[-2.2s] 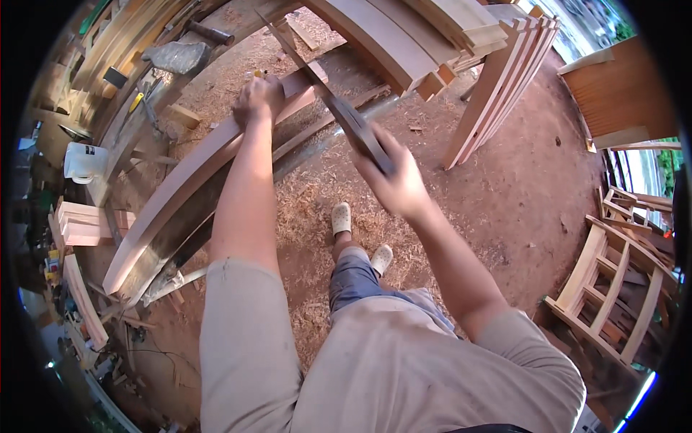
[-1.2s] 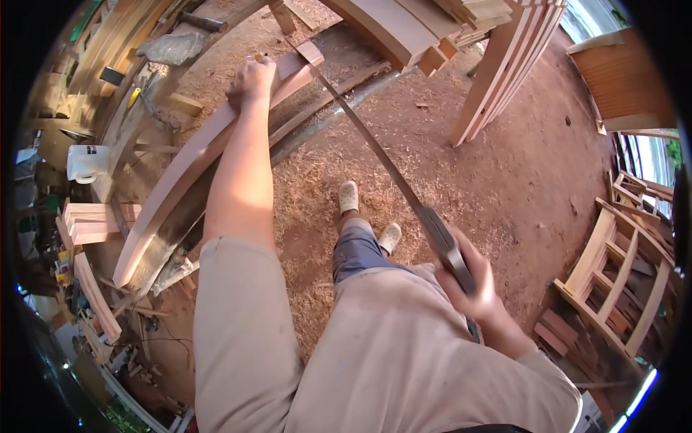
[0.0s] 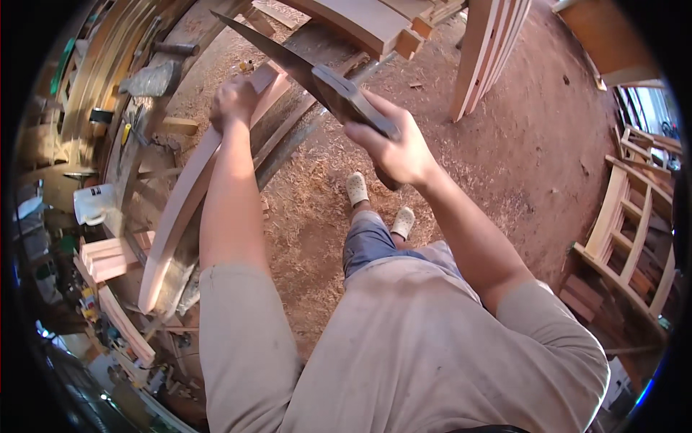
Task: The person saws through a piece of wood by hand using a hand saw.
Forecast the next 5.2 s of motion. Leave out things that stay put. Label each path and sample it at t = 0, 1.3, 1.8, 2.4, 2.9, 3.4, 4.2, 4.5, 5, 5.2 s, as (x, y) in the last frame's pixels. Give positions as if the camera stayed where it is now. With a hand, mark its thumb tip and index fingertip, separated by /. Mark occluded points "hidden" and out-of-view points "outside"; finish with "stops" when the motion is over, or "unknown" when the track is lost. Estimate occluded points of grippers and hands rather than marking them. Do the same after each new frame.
hand saw: (308, 78) (297, 60) (286, 50) (392, 77) (379, 85) (373, 91) (397, 104) (371, 99) (309, 84) (311, 88)
long curved wooden piece: (192, 182) (198, 173) (201, 174) (218, 175) (233, 207) (111, 320) (217, 177) (213, 178) (201, 182) (201, 179)
left hand: (253, 79)/(240, 84) (238, 88)/(235, 100) (259, 72)/(263, 85) (170, 218)/(178, 247) (167, 277)/(170, 258) (102, 314)/(106, 317) (208, 216)/(189, 209) (211, 203)/(191, 197) (295, 86)/(277, 69) (297, 93)/(284, 78)
right hand: (349, 131)/(345, 96) (331, 117)/(331, 85) (322, 95)/(321, 71) (439, 158)/(442, 127) (432, 171)/(434, 136) (420, 173)/(426, 139) (433, 204)/(440, 167) (419, 205)/(427, 156) (369, 186)/(384, 138) (367, 189)/(385, 139)

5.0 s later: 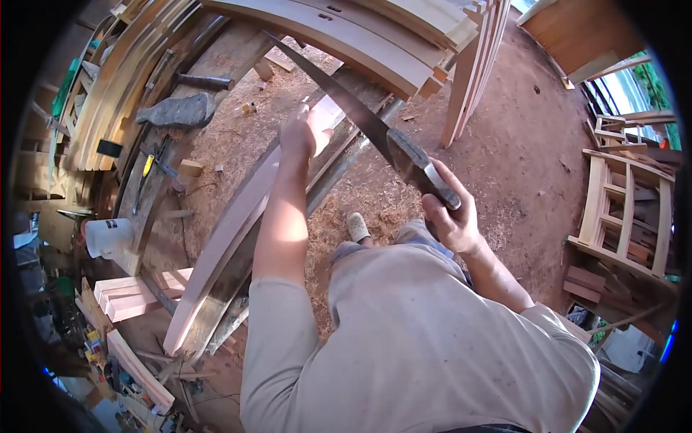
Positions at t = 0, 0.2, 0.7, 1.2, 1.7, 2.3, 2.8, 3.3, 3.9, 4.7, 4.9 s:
hand saw: (368, 122) (369, 126) (398, 144) (398, 154) (402, 158) (373, 138) (376, 132) (398, 157) (396, 160) (424, 188) (348, 98)
long curved wooden piece: (240, 216) (238, 214) (244, 201) (232, 219) (230, 213) (226, 216) (229, 210) (230, 211) (233, 210) (235, 210) (240, 198)
left hand: (330, 125)/(310, 109) (329, 131)/(314, 117) (326, 128)/(304, 120) (299, 107)/(288, 106) (297, 98)/(287, 113) (293, 100)/(281, 115) (297, 98)/(288, 115) (289, 101)/(281, 111) (312, 137)/(289, 133) (311, 139)/(288, 133) (322, 129)/(302, 123)
right hand: (425, 199)/(428, 163) (423, 201)/(428, 163) (453, 224)/(456, 182) (453, 219)/(452, 180) (457, 226)/(456, 183) (425, 197)/(421, 154) (427, 185)/(420, 147) (461, 222)/(455, 180) (451, 224)/(447, 185) (481, 248)/(479, 209) (379, 135)/(376, 105)

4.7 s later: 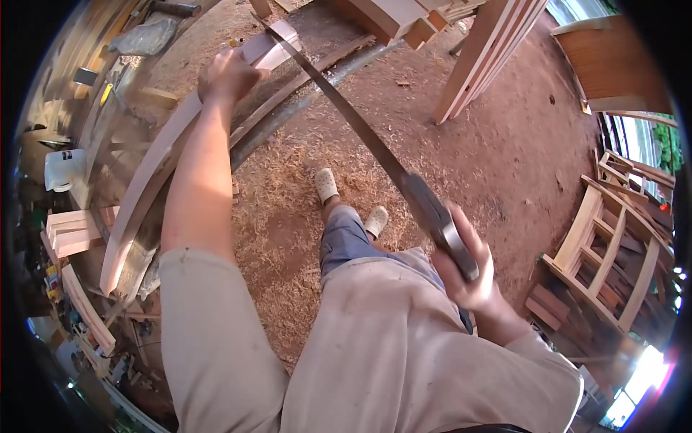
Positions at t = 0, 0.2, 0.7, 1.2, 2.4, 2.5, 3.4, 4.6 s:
hand saw: (378, 149) (301, 18) (367, 122) (286, 20) (295, 22) (291, 19) (382, 153) (329, 69)
long curved wooden piece: (168, 143) (173, 130) (170, 142) (169, 142) (171, 137) (170, 136) (167, 144) (171, 139)
left hand: (267, 72)/(245, 63) (282, 62)/(263, 54) (267, 70)/(245, 60) (278, 67)/(254, 59) (281, 59)/(258, 49) (278, 63)/(257, 54) (269, 68)/(242, 51) (272, 65)/(256, 57)
right hand: (439, 250)/(449, 197) (330, 68)/(341, 33) (431, 223)/(437, 172) (320, 72)/(334, 31) (332, 75)/(340, 39) (327, 71)/(334, 36) (438, 260)/(449, 211) (374, 139)/(376, 92)

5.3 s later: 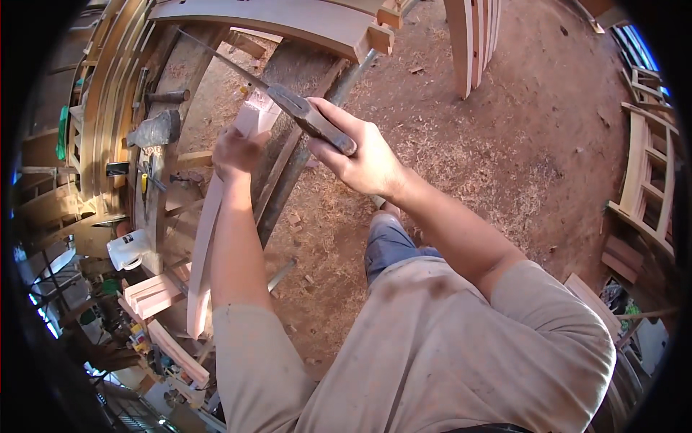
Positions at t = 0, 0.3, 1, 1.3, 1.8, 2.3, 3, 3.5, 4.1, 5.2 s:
hand saw: (267, 89) (307, 135) (348, 124) (395, 116) (342, 103) (316, 119) (300, 104) (295, 80) (340, 122) (308, 140)
long curved wooden piece: (210, 211) (210, 208) (212, 226) (222, 210) (248, 233) (231, 216) (236, 214) (229, 214) (221, 221) (217, 221)
left hand: (264, 137)/(242, 130) (266, 134)/(242, 130) (262, 134)/(237, 134) (237, 197)/(222, 202) (255, 223)/(245, 220) (249, 220)/(214, 222) (251, 218)/(228, 225) (297, 145)/(261, 130) (278, 128)/(257, 119) (270, 120)/(251, 102)
right hand: (314, 143)/(313, 96) (361, 191)/(351, 142) (416, 197)/(411, 154) (479, 207)/(475, 171) (431, 172)/(422, 139) (380, 175)/(378, 140) (399, 185)/(385, 130) (391, 181)/(386, 117) (443, 208)/(436, 153) (391, 206)/(380, 146)

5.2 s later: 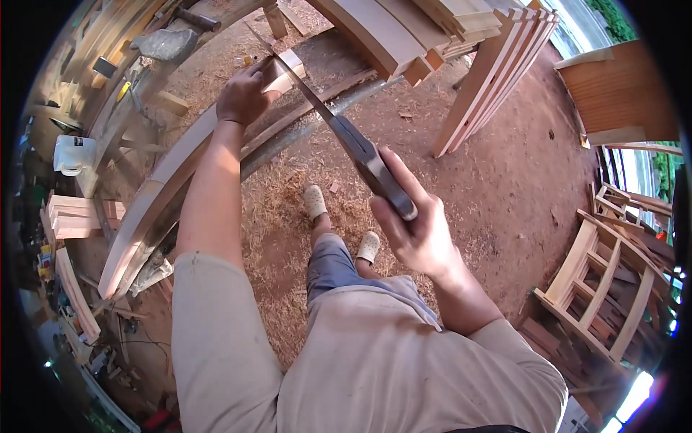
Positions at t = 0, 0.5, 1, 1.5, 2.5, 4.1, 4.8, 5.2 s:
hand saw: (328, 117) (297, 72) (318, 98) (281, 54) (385, 195) (348, 134) (334, 128) (285, 52)
left hand: (275, 92)/(269, 67) (276, 92)/(269, 70) (280, 92)/(271, 69) (270, 113)/(251, 105) (261, 105)/(235, 94) (270, 100)/(245, 91) (255, 96)/(235, 94) (274, 98)/(250, 95)
right hand: (376, 208)/(387, 152) (341, 138)/(351, 97) (376, 175)/(382, 127) (318, 112)/(330, 74) (437, 286)/(445, 239) (398, 211)/(398, 166) (389, 209)/(389, 169) (316, 103)/(326, 65)

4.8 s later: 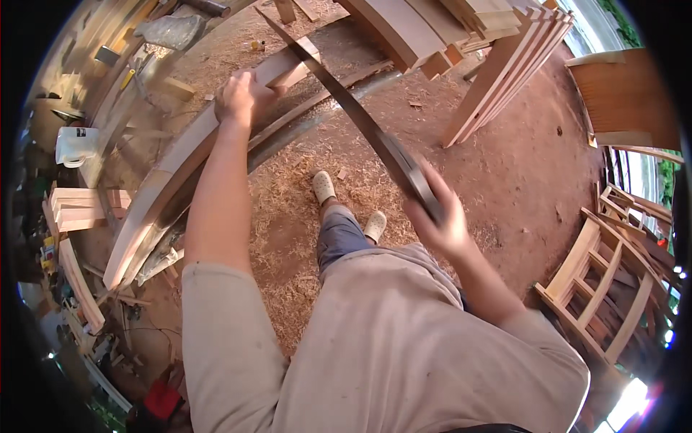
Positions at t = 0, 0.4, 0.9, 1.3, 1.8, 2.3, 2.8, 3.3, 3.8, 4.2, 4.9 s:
hand saw: (360, 117) (316, 38) (339, 77) (382, 152) (320, 58) (314, 36) (389, 171) (310, 47) (372, 141) (313, 34) (367, 123)
long curved wooden piece: (184, 149) (193, 140) (190, 145) (191, 146) (191, 144) (195, 137) (191, 145) (187, 145) (196, 138) (193, 139) (192, 144)
left hand: (278, 79)/(256, 76) (298, 82)/(273, 78) (292, 84)/(268, 75) (286, 85)/(262, 80) (291, 85)/(272, 75) (292, 80)/(274, 71) (284, 88)/(256, 81) (290, 83)/(266, 80) (288, 86)/(259, 78) (297, 80)/(271, 70) (291, 83)/(263, 73)
right hand: (410, 200)/(411, 161) (345, 91)/(356, 54) (383, 145)/(390, 104) (428, 246)/(437, 200) (353, 112)/(363, 70) (338, 83)/(352, 46) (427, 259)/(438, 213) (337, 102)/(349, 63) (415, 236)/(423, 188) (339, 80)/(351, 47) (414, 209)/(422, 160)

